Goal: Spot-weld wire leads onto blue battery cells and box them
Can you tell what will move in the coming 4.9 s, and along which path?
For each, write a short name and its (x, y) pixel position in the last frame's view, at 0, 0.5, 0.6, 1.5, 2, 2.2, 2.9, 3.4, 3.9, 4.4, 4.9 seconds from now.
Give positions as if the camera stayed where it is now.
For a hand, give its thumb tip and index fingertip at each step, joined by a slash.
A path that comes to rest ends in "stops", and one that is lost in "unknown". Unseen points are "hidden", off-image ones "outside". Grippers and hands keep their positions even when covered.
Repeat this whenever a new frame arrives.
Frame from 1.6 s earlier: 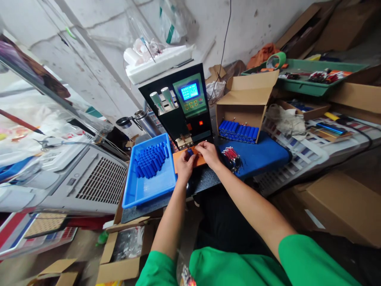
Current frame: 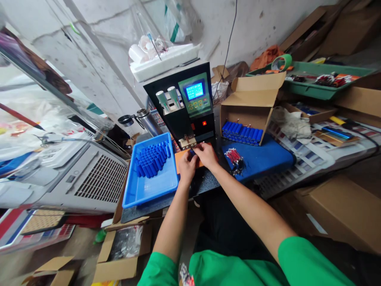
thin wire lead with white connector: (193, 149) (194, 148) (194, 149) (199, 150) (197, 158) (197, 157) (201, 150) (200, 149) (195, 149) stops
left hand: (197, 154)/(196, 151) (197, 154)/(196, 150) (197, 154)/(196, 151) (191, 162)/(192, 161) (195, 160)/(197, 162) (196, 159)/(198, 160) (199, 161)/(196, 151) (197, 153)/(197, 153) stops
right hand: (194, 147)/(195, 150) (193, 147)/(195, 150) (193, 147)/(195, 150) (198, 149)/(202, 155) (197, 156)/(198, 157) (197, 157)/(198, 158) (201, 147)/(203, 151) (200, 146)/(202, 150) (194, 145)/(195, 150) stops

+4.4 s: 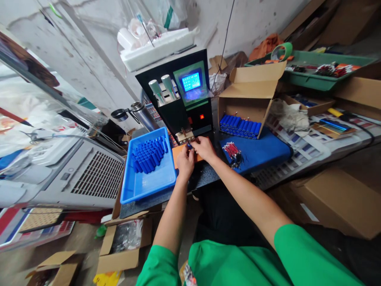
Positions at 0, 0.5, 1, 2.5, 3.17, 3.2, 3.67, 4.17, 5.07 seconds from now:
thin wire lead with white connector: hidden hidden hidden hidden hidden hidden (231, 140) (240, 122) (199, 154)
left hand: (192, 149)/(192, 144) (192, 149)/(192, 145) (193, 149)/(193, 147) (196, 149)/(194, 146) (196, 149)/(195, 147) (196, 149)/(195, 147) (196, 149)/(195, 147) (197, 149)/(195, 147) (195, 158)/(195, 161)

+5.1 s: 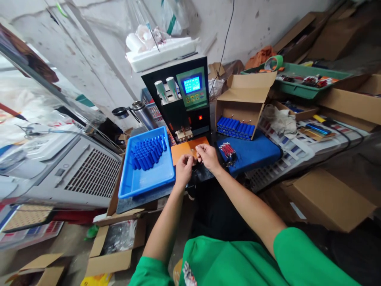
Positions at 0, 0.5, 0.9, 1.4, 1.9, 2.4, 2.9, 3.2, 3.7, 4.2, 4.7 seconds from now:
thin wire lead with white connector: (196, 152) (207, 150) (212, 175) (206, 184) (205, 184) (204, 183) (201, 183) (199, 184) (204, 168) (204, 169) (205, 166)
left hand: (193, 155)/(193, 159) (202, 169)/(203, 164) (202, 168)/(202, 164) (202, 168)/(203, 164) (201, 166)/(201, 165) (205, 187)/(204, 186) (201, 183)/(199, 186) (202, 184)/(199, 188) (162, 166)/(161, 159) (155, 163)/(155, 159) (184, 148)/(179, 144)
right hand: (195, 145)/(197, 150) (206, 147)/(205, 151) (212, 174)/(212, 176) (204, 184)/(205, 186) (203, 185)/(204, 186) (206, 181)/(206, 181) (204, 181)/(204, 178) (200, 184)/(202, 185) (205, 166)/(206, 168) (204, 168)/(205, 170) (205, 164)/(206, 167)

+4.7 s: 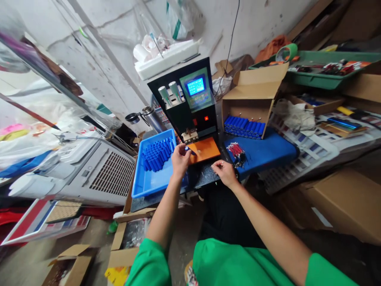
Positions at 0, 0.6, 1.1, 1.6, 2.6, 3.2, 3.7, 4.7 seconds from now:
thin wire lead with white connector: (212, 166) (212, 156) (197, 141) (196, 141) (195, 142) (198, 144) (199, 143) (198, 149)
blue battery cell: (190, 151) (193, 144) stops
left hand: (190, 149)/(186, 145) (198, 147)/(198, 146) (197, 147)/(197, 144) (197, 147)/(197, 144) (197, 148)/(197, 144) (198, 147)/(198, 147) (198, 158)/(198, 159) (200, 153)/(199, 156)
right hand: (212, 165)/(213, 167) (212, 155)/(213, 157) (196, 141)/(197, 143) (196, 141)/(196, 143) (195, 142)/(196, 143) (199, 145)/(201, 148) (200, 143)/(203, 146) (198, 150)/(199, 150)

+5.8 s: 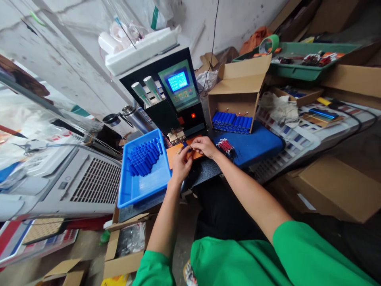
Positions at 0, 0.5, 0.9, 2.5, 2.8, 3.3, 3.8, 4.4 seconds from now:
thin wire lead with white connector: (192, 147) (191, 143) (190, 143) (184, 143) (184, 143) (184, 143) (184, 143) hidden
blue battery cell: (188, 149) (180, 150) (181, 148) (182, 148) (182, 147) (182, 147) (182, 148) (185, 147)
left hand: (192, 156)/(191, 146) (186, 149)/(184, 147) stops
right hand: (191, 145)/(194, 148) (189, 142)/(194, 145) (189, 141)/(194, 144) (182, 141)/(186, 144) (182, 142)/(186, 144) (182, 142)/(186, 145) (183, 142)/(186, 145) (186, 148)/(185, 147)

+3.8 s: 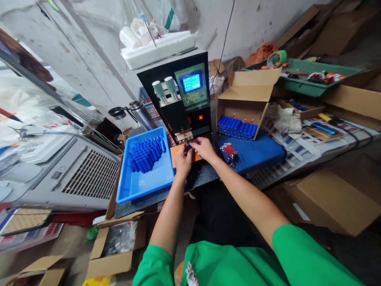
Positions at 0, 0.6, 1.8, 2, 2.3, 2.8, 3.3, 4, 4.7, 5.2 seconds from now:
blue battery cell: (187, 147) (191, 147) (245, 124) (244, 123) hidden hidden hidden hidden hidden hidden
thin wire lead with white connector: hidden hidden hidden hidden hidden (227, 142) (238, 132) (209, 146) (191, 158) (193, 154)
left hand: (191, 149)/(192, 146) (192, 150)/(191, 145) (195, 149)/(193, 146) (195, 149)/(194, 147) (195, 149)/(194, 147) (195, 149)/(194, 147) (196, 148)/(194, 147) (209, 155)/(208, 154) (192, 160)/(190, 165) (159, 160)/(158, 153)
right hand: (190, 142)/(192, 145) (192, 147)/(191, 146) (240, 124)/(238, 122) (240, 125)/(239, 120) (232, 139)/(230, 140) (228, 141)/(228, 144) (234, 128)/(239, 134) (207, 136)/(209, 142) (191, 159)/(193, 161) (193, 153)/(195, 156)

